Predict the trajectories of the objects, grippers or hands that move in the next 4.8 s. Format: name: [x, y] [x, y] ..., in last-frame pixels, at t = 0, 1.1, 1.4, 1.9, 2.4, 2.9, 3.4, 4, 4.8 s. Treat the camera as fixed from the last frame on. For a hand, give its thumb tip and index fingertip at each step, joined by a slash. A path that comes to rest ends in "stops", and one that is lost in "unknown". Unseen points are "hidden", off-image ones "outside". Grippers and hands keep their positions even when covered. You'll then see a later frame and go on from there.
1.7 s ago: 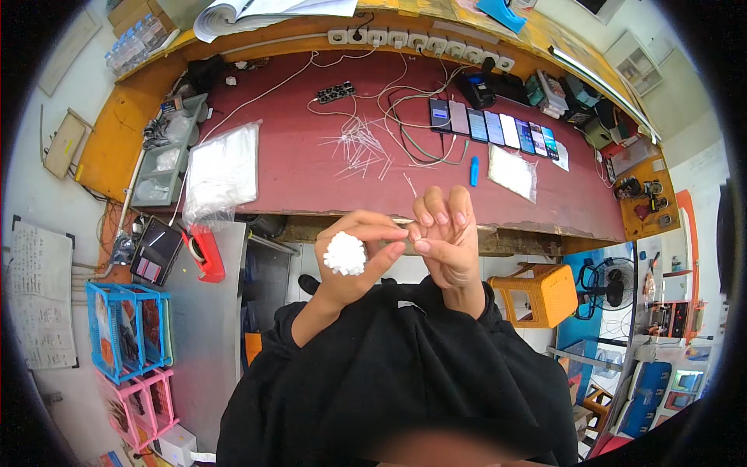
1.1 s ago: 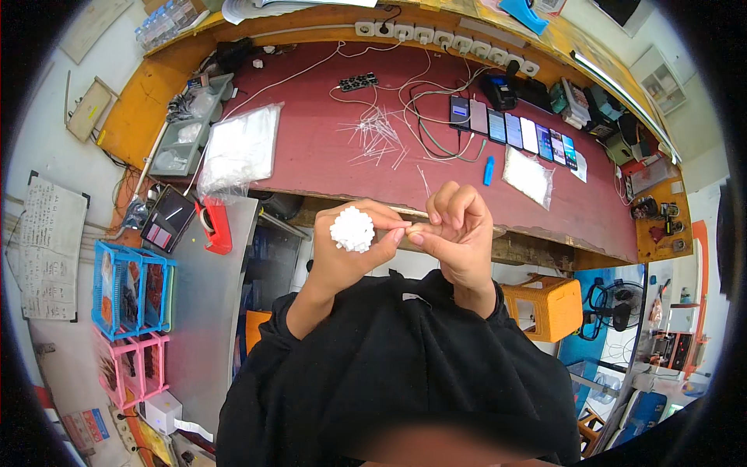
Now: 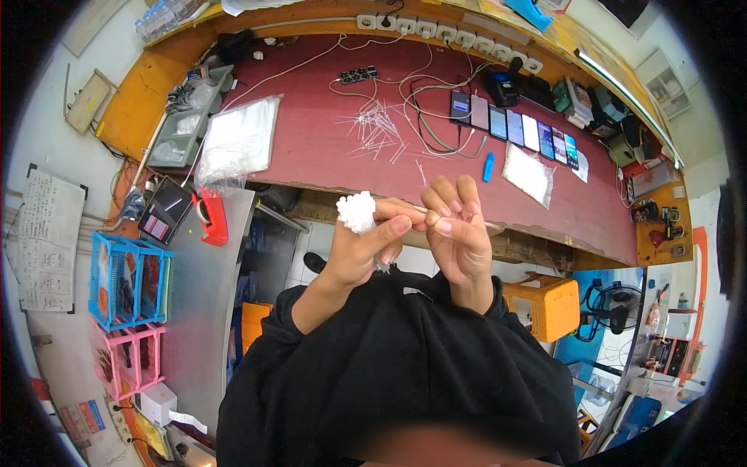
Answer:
bundle of white cable ties: [360, 217] [365, 210] [365, 212] [361, 210] [364, 202] [364, 196] [375, 202] [370, 197] [377, 205]
left hand: [402, 221]/[415, 218] [417, 221]/[418, 213] [413, 229]/[414, 221] [411, 234]/[408, 227] [409, 229]/[404, 224] [409, 206]/[410, 202] [430, 215]/[430, 193] [416, 197]/[419, 194] [414, 226]/[410, 216]
right hand: [439, 227]/[472, 208] [431, 224]/[471, 210] [429, 230]/[467, 207] [426, 232]/[453, 203] [427, 224]/[447, 198] [441, 212]/[467, 192] [443, 206]/[471, 191] [446, 203]/[476, 191] [424, 226]/[457, 207]

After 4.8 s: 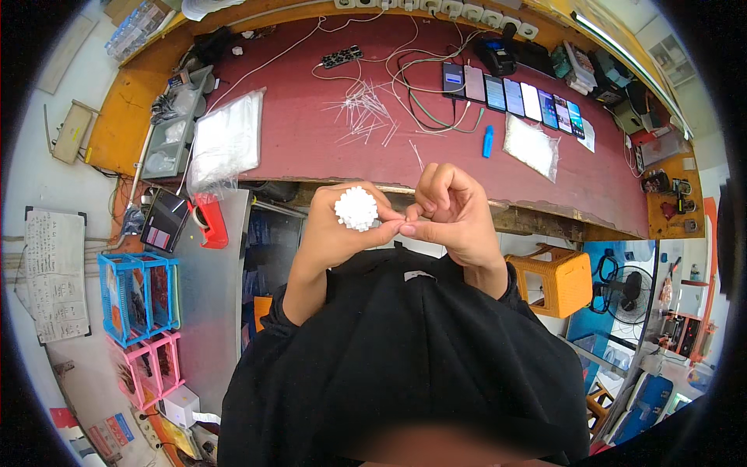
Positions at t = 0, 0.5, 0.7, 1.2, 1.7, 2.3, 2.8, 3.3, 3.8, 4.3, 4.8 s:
bundle of white cable ties: [356, 209] [331, 230] [326, 213] [332, 210] [334, 214] [329, 228] [334, 220] [329, 220] [318, 234] [331, 257] [331, 255]
left hand: [398, 227]/[393, 217] [400, 223]/[393, 210] [393, 224]/[385, 213] [393, 223]/[387, 217] [393, 227]/[387, 222] [379, 239]/[373, 232] [390, 239]/[382, 236] [390, 239]/[382, 234] [359, 244]/[376, 245] [367, 243]/[396, 247] [370, 246]/[394, 244]
right hand: [407, 230]/[443, 207] [428, 232]/[453, 198] [422, 222]/[449, 195] [416, 209]/[419, 190] [418, 213]/[421, 193] [400, 232]/[407, 203] [406, 235]/[423, 213] [408, 234]/[415, 203] [422, 218]/[435, 186] [435, 256]/[440, 205] [422, 247]/[429, 207]

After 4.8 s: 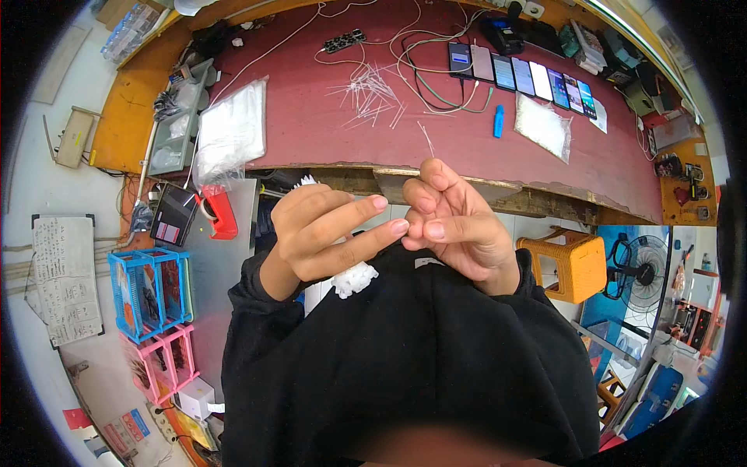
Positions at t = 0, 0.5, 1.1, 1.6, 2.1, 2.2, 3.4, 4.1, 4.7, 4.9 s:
bundle of white cable ties: [335, 241] [311, 233] [333, 260] [335, 262] [337, 257] [333, 253] [324, 229] [339, 233] [320, 278] [310, 270]
left hand: [376, 230]/[401, 227] [380, 211]/[379, 206] [396, 269]/[390, 258] [397, 273]/[397, 273] [401, 269]/[403, 272] [396, 264]/[405, 269] [398, 241]/[393, 236] [401, 269]/[380, 264] [378, 276]/[382, 271] [363, 267]/[382, 273]
right hand: [432, 229]/[439, 187] [422, 213]/[424, 192] [411, 274]/[419, 259] [417, 277]/[424, 271] [414, 280]/[421, 272] [411, 274]/[422, 267] [427, 239]/[410, 234] [411, 273]/[414, 260] [428, 269]/[412, 266] [423, 266]/[404, 274]

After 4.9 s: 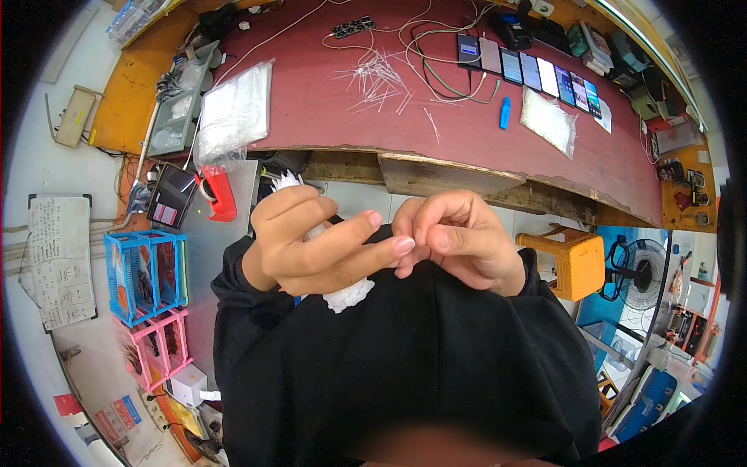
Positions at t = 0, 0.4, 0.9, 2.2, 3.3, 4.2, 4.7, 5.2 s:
bundle of white cable ties: [319, 237] [325, 227] [330, 204] [333, 215] [328, 192] [337, 204] [328, 212] [333, 230]
left hand: [375, 237]/[397, 241] [362, 215]/[403, 225] [382, 208]/[404, 201] [381, 211]/[412, 220] [377, 214]/[400, 237] [383, 240]/[410, 264] [374, 243]/[398, 256] [384, 264]/[404, 254]
right hand: [440, 235]/[419, 243] [441, 214]/[413, 219] [428, 192]/[402, 202] [439, 211]/[410, 220] [418, 224]/[399, 236] [429, 258]/[417, 258] [430, 224]/[408, 230] [438, 203]/[415, 203]

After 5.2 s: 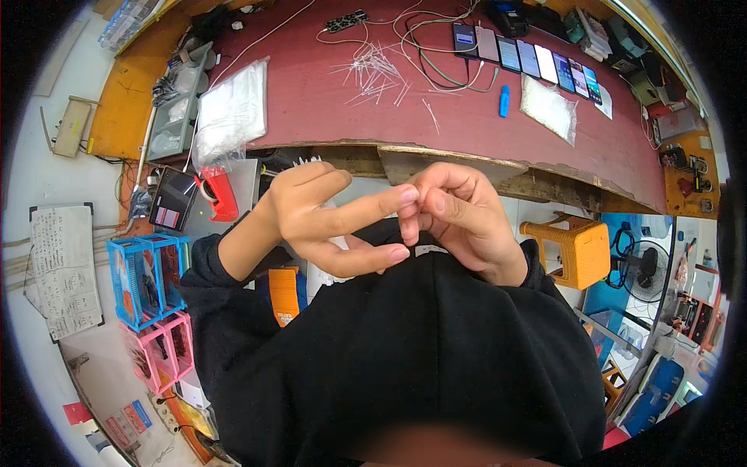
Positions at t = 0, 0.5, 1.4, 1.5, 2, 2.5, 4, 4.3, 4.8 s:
bundle of white cable ties: [330, 228] [343, 246] [337, 222] [343, 223] [341, 218] [336, 219] [354, 240] [363, 226] [382, 223]
left hand: [385, 260]/[403, 250] [402, 256]/[418, 249] [381, 247]/[394, 268] [385, 249]/[398, 267] [386, 247]/[389, 260] [376, 239]/[381, 246] [404, 244]/[395, 249] [404, 230]/[406, 237] [424, 219]/[423, 226]
right hand: [438, 195]/[413, 196] [424, 188]/[406, 193] [416, 214]/[399, 221] [412, 219]/[398, 222] [432, 218]/[412, 226] [434, 189]/[410, 201] [438, 189]/[417, 185] [437, 178]/[414, 178] [437, 166]/[422, 165]

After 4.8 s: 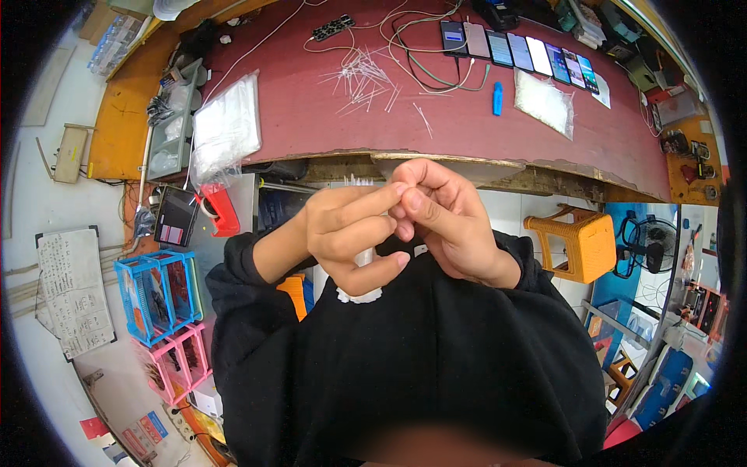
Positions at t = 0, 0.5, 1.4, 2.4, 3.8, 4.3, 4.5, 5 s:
bundle of white cable ties: [362, 251] [337, 235] [315, 284] [332, 262] [326, 290] [330, 282] [331, 277] [326, 280]
left hand: [406, 242]/[400, 255] [374, 264]/[375, 272] [359, 293]/[360, 317] [362, 300]/[363, 312] [363, 278]/[365, 286] [373, 276]/[374, 277] [375, 277]/[374, 276] [365, 277]/[363, 278]
right hand: [411, 194]/[398, 191] [432, 212]/[407, 221] [389, 250]/[377, 260] [417, 259]/[398, 256] [411, 221]/[388, 223] [401, 217]/[381, 218] [411, 219]/[394, 220] [416, 222]/[398, 233]

